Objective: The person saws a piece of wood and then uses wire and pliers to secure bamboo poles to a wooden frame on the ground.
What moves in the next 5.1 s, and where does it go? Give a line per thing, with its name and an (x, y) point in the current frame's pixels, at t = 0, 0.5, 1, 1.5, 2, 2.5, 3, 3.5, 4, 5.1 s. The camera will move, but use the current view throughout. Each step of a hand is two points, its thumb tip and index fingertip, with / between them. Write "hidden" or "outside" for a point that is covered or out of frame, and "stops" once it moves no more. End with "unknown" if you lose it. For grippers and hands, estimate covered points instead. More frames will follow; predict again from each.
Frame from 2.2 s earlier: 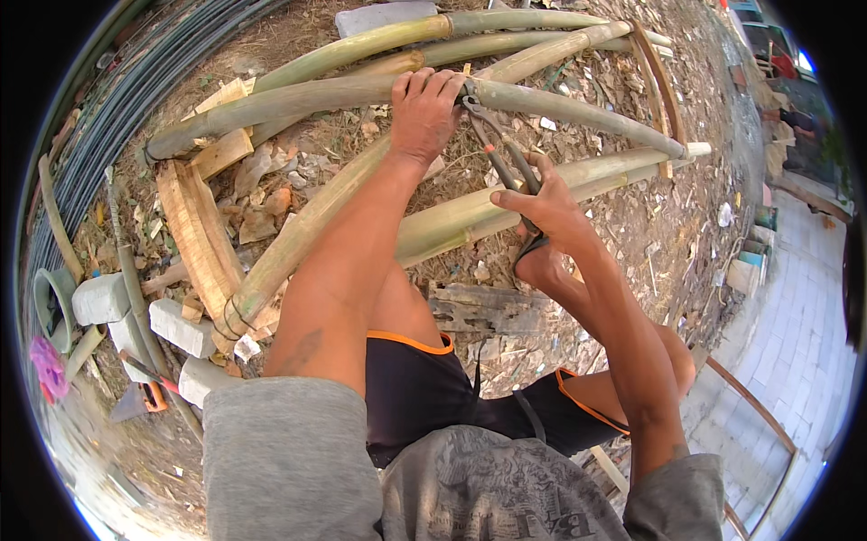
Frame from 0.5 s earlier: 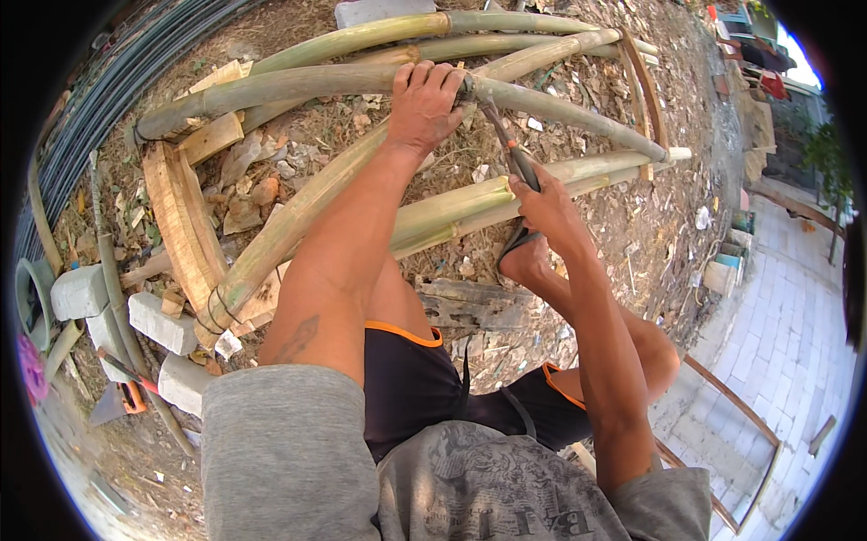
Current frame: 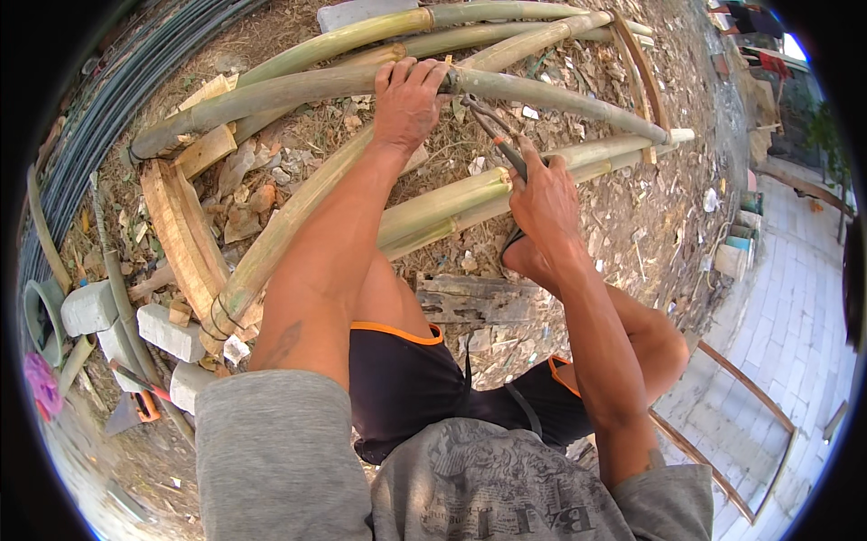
long-handled metal pliers: (500, 138) (529, 149) (644, 267) (532, 255) stops
short piece of thin tie wire: hidden hidden hidden hidden hidden (471, 200) (447, 200) (456, 189) (444, 201) (442, 178)
left hand: (446, 96)/(449, 65) (449, 95)/(450, 65) (449, 95)/(446, 63) (442, 97)/(440, 66) (441, 100)/(440, 66) (456, 148)/(439, 127) (437, 185)/(433, 190) (449, 179)/(441, 176) (445, 187)/(437, 191) (424, 166)/(422, 169)
right hand: (518, 178)/(526, 141) (558, 181)/(558, 142) (645, 295)/(647, 277) (483, 263)/(483, 254) (458, 260)/(457, 263) (482, 211)/(469, 216) (465, 193)/(455, 207) (469, 182)/(458, 194) (451, 204)/(440, 210) (460, 171)/(453, 180)

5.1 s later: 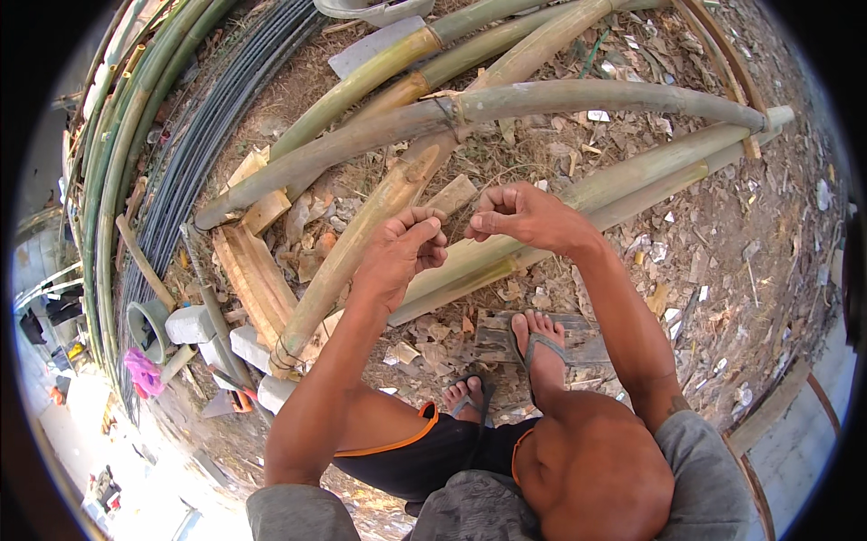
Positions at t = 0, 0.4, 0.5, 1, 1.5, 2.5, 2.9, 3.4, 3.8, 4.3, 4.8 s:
short piece of thin tie wire: (459, 230) (453, 233) (465, 228) (463, 235) (457, 233) (454, 226) (456, 247) (451, 232) (451, 237) (453, 235) (455, 223)
left hand: (436, 219)/(442, 219) (439, 222)/(448, 235) (448, 232)/(453, 247) (460, 237)/(461, 249) (451, 234)/(464, 240) (448, 240)/(448, 245) (451, 250)/(446, 240) (418, 214)/(432, 210) (427, 217)/(432, 212) (449, 220)/(443, 223) (446, 211)/(441, 209)
right hand: (473, 222)/(475, 229) (462, 229)/(466, 239) (476, 213)/(475, 223) (469, 240)/(454, 228) (463, 223)/(458, 223) (479, 222)/(469, 207) (470, 254)/(466, 247) (467, 236)/(470, 233) (461, 239)/(464, 237) (464, 243)/(464, 231) (465, 227)/(463, 229)

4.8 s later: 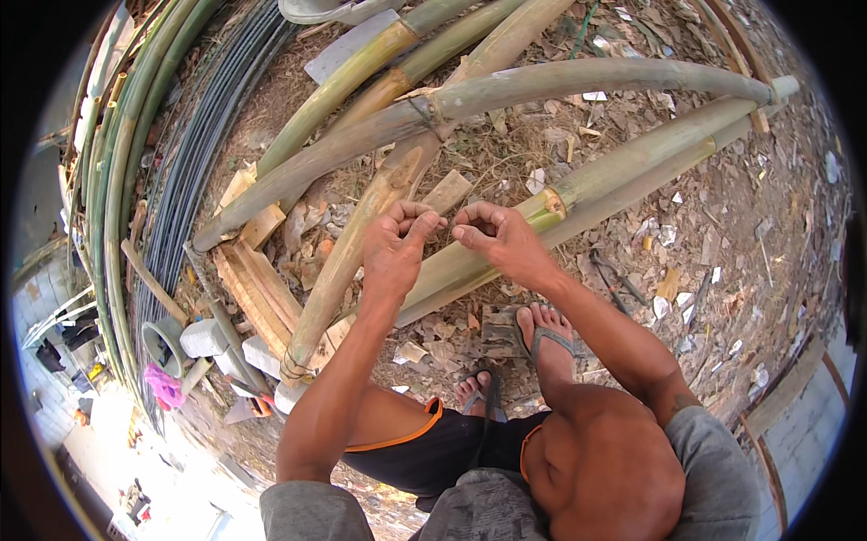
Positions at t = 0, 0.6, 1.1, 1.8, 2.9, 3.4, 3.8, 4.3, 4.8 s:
long-handled metal pliers: (615, 280) (615, 280) (615, 280) (615, 280) (615, 280) (615, 280) (612, 279) (609, 278) (642, 287)
short piece of thin tie wire: (448, 225) (433, 168) (434, 161) (423, 123) (429, 113) stops
left hand: (437, 214)/(433, 212) (412, 189)/(408, 189) (412, 189)/(409, 192) (419, 124)/(413, 118) (430, 130)/(424, 126) (425, 129)/(416, 112) (426, 128)/(416, 103) (427, 130)/(414, 104) (426, 135)/(419, 107)
right hand: (459, 229)/(458, 230) (461, 158)/(464, 148) (460, 145)/(464, 136) (437, 125)/(435, 114) (422, 105)/(431, 96) (444, 107)/(456, 101) (474, 122)/(492, 121) (610, 292)/(623, 262) (647, 286)/(644, 265)

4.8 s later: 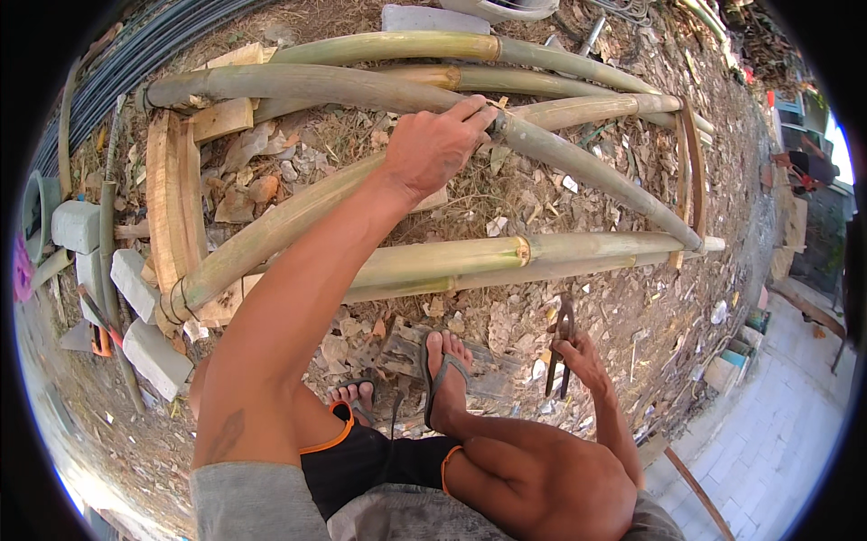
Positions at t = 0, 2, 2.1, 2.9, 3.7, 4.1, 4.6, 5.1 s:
long-handled metal pliers: (561, 344) (523, 179) (513, 179) (493, 222) (491, 221) (472, 226) (490, 227) (492, 231)
short piece of thin tie wire: (497, 123) (514, 124) (510, 122) (496, 118) (502, 125) (502, 125) (483, 123) (483, 134)
left hand: (480, 139)/(491, 114) (500, 131)/(513, 115) (499, 130)/(512, 112) (479, 108)/(486, 103) (430, 98)/(414, 77) (423, 99)/(404, 79) (481, 132)/(468, 162) (481, 144)/(483, 175)
right hand: (556, 346)/(555, 328) (564, 202)/(581, 185) (557, 206)/(574, 189) (509, 203)/(508, 218) (508, 205)/(518, 175) (496, 196)/(495, 170) (468, 189)/(455, 194) (471, 198)/(484, 176)

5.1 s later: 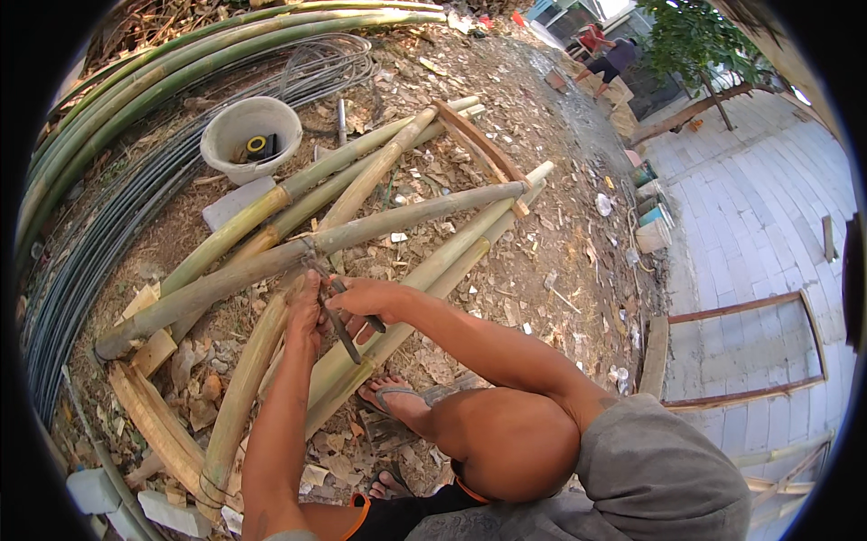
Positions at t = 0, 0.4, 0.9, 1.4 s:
long-handled metal pliers: (343, 311) (348, 310) (363, 296) (361, 292)
short piece of thin tie wire: (312, 260) (316, 254) (328, 248) (323, 249)
left hand: (314, 267)/(331, 284) (316, 267)/(340, 281) (330, 265)/(360, 276) (331, 266)/(357, 270)
right hand: (329, 304)/(330, 285) (346, 317)/(336, 289) (367, 299)/(350, 285) (359, 288)/(348, 280)

